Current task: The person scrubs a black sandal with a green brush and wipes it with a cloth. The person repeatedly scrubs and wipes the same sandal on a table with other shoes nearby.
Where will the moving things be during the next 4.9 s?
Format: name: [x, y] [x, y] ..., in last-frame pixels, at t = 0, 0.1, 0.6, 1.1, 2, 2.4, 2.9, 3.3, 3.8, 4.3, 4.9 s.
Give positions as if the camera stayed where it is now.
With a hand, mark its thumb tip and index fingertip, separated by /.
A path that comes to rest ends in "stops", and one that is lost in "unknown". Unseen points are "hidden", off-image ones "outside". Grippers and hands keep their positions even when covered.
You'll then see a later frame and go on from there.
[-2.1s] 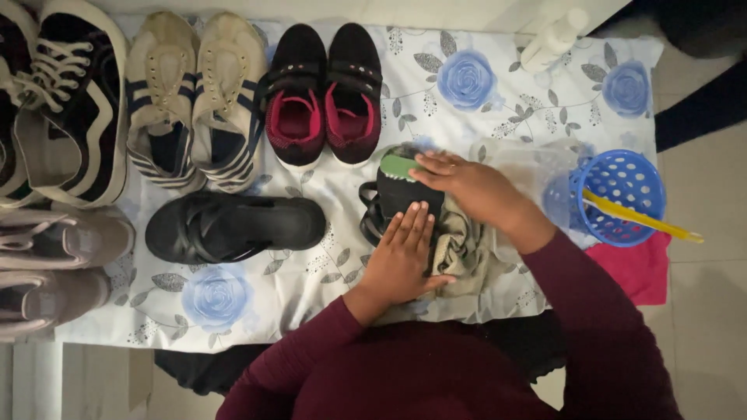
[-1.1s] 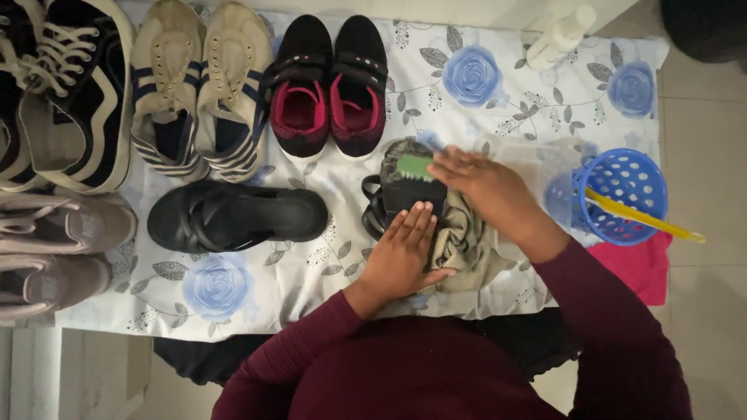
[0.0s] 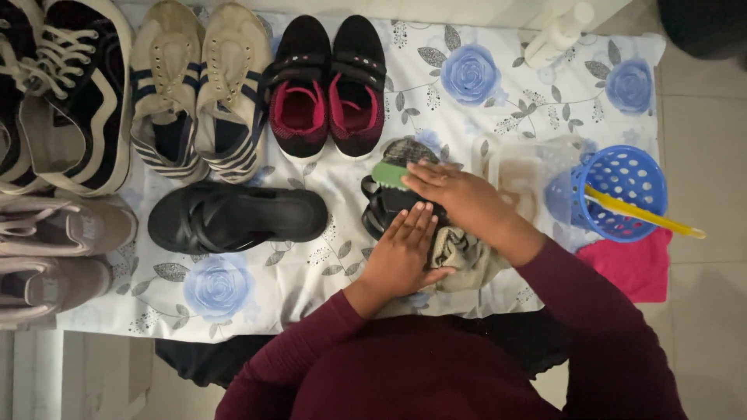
green scrub brush: [396, 177] [405, 186] [417, 187] [412, 177] [405, 171] [423, 171] [423, 167] [424, 166] [421, 168] [425, 166] [423, 181]
left hand: [452, 272]/[436, 217] [451, 273]/[436, 218] [453, 270]/[437, 217] [453, 272]/[437, 217] [452, 272]/[436, 217] [451, 267]/[428, 218] [453, 266]/[421, 214] stops
right hand: [453, 180]/[416, 166] [460, 187]/[427, 172] [466, 200]/[437, 182] [452, 196]/[423, 177] [447, 186]/[415, 171] [462, 189]/[434, 172] [449, 196]/[434, 173] [457, 198]/[435, 170] [449, 198]/[438, 166] [451, 197]/[437, 169] [459, 212]/[440, 183]

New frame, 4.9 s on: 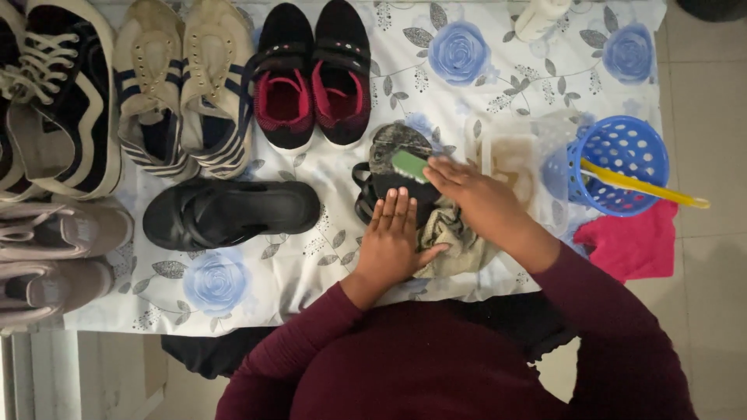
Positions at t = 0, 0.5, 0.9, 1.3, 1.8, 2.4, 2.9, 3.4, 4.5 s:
green scrub brush: [413, 166] [412, 165] [409, 151] [409, 136] [395, 128] [395, 138] [412, 140] [438, 145] [387, 149]
right hand: [452, 195]/[429, 167] [442, 193]/[425, 165] [442, 178]/[420, 153] [442, 172]/[419, 138] [438, 155]/[407, 129] [445, 173]/[406, 141] [461, 169]/[424, 142] [475, 176]/[451, 143] [428, 174]/[402, 146]

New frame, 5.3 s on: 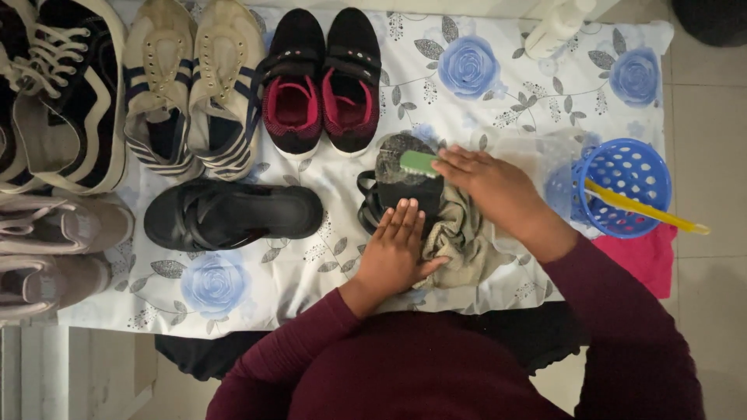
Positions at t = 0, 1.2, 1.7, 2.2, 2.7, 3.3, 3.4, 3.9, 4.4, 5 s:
green scrub brush: [421, 163] [395, 173] [398, 177] [422, 178] [435, 183] [429, 172] [410, 176] [428, 168] [430, 165] [435, 185]
right hand: [463, 180]/[433, 164] [441, 193]/[420, 169] [443, 186]/[413, 173] [466, 191]/[439, 177] [467, 211]/[452, 176] [459, 190]/[440, 173] [443, 194]/[421, 179] [449, 194]/[438, 175] [452, 190]/[440, 170] [469, 210]/[451, 186]

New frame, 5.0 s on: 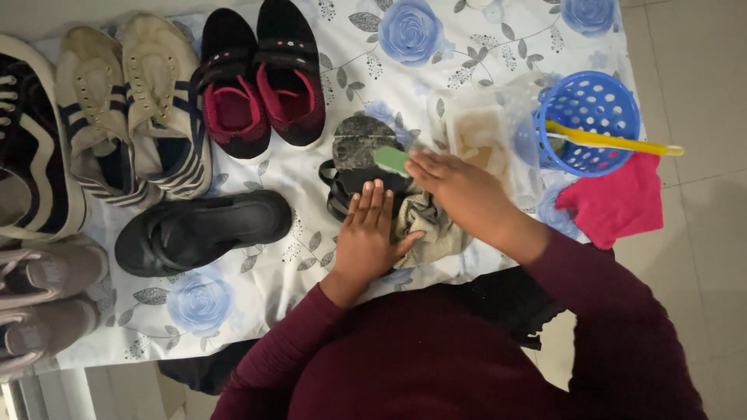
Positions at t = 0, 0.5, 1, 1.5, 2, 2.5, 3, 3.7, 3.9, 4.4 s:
green scrub brush: [394, 161] [405, 161] [414, 167] [411, 173] [402, 160] [396, 164] [394, 158] [376, 159] [391, 146] [372, 145]
right hand: [434, 180]/[409, 159] [446, 185]/[420, 163] [450, 193]/[427, 169] [441, 200]/[423, 178] [427, 196]/[409, 171] [431, 190]/[412, 168] [427, 175]/[405, 160] [415, 170]/[390, 159] [431, 160]/[405, 146] [419, 161]/[385, 143]

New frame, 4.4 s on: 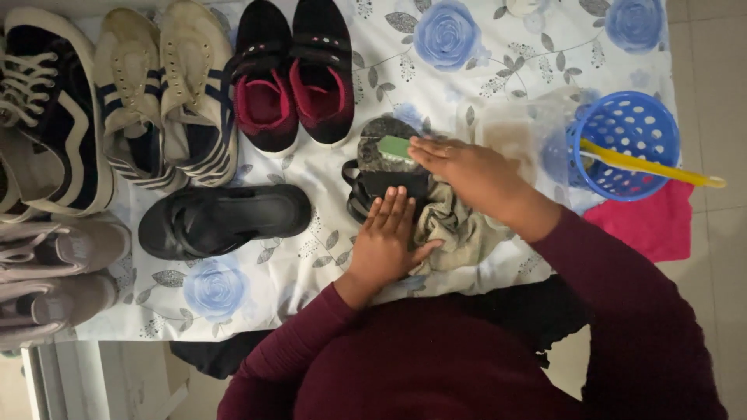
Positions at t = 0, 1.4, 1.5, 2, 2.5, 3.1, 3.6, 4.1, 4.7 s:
green scrub brush: [398, 148] [391, 127] [379, 126] [512, 158] [531, 193] [524, 191] stops
beige cloth: [453, 228] [453, 228] [453, 228] [453, 228] [490, 234] [486, 237] [437, 220] [418, 205] [428, 209]
left hand: [441, 242]/[412, 199] [441, 241]/[413, 198] [440, 240]/[412, 198] [440, 243]/[418, 203] [444, 250]/[441, 215] [421, 211]/[432, 201] [432, 234]/[395, 191] [421, 230]/[390, 193] [419, 230]/[391, 188]
right hand: [444, 168]/[412, 147] [426, 154]/[405, 119] [426, 157]/[404, 125] [558, 200]/[521, 168] [547, 223]/[537, 195] [414, 257]/[415, 250] [399, 123]/[404, 110] [380, 143]/[370, 138] [412, 148]/[409, 150]

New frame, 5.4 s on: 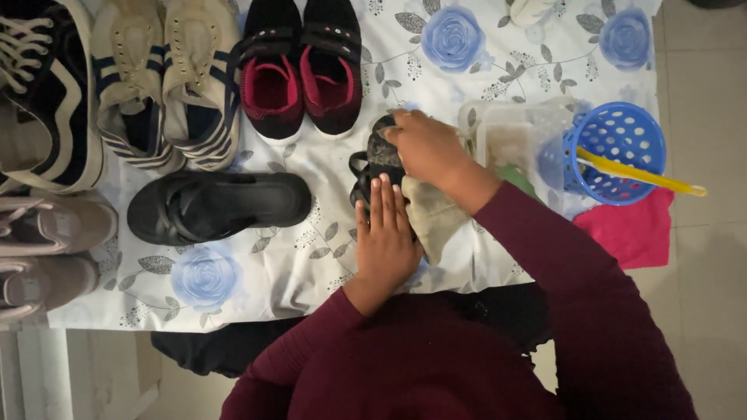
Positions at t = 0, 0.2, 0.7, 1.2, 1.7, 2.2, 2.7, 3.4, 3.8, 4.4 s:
right hand: [399, 150]/[389, 134] [420, 151]/[408, 141] [382, 132]/[368, 134] [408, 142]/[403, 128] [446, 122]/[436, 115] [423, 173]/[410, 161] [381, 153]/[367, 142] [387, 136]/[373, 124] [374, 163]/[366, 152] [416, 165]/[416, 163]

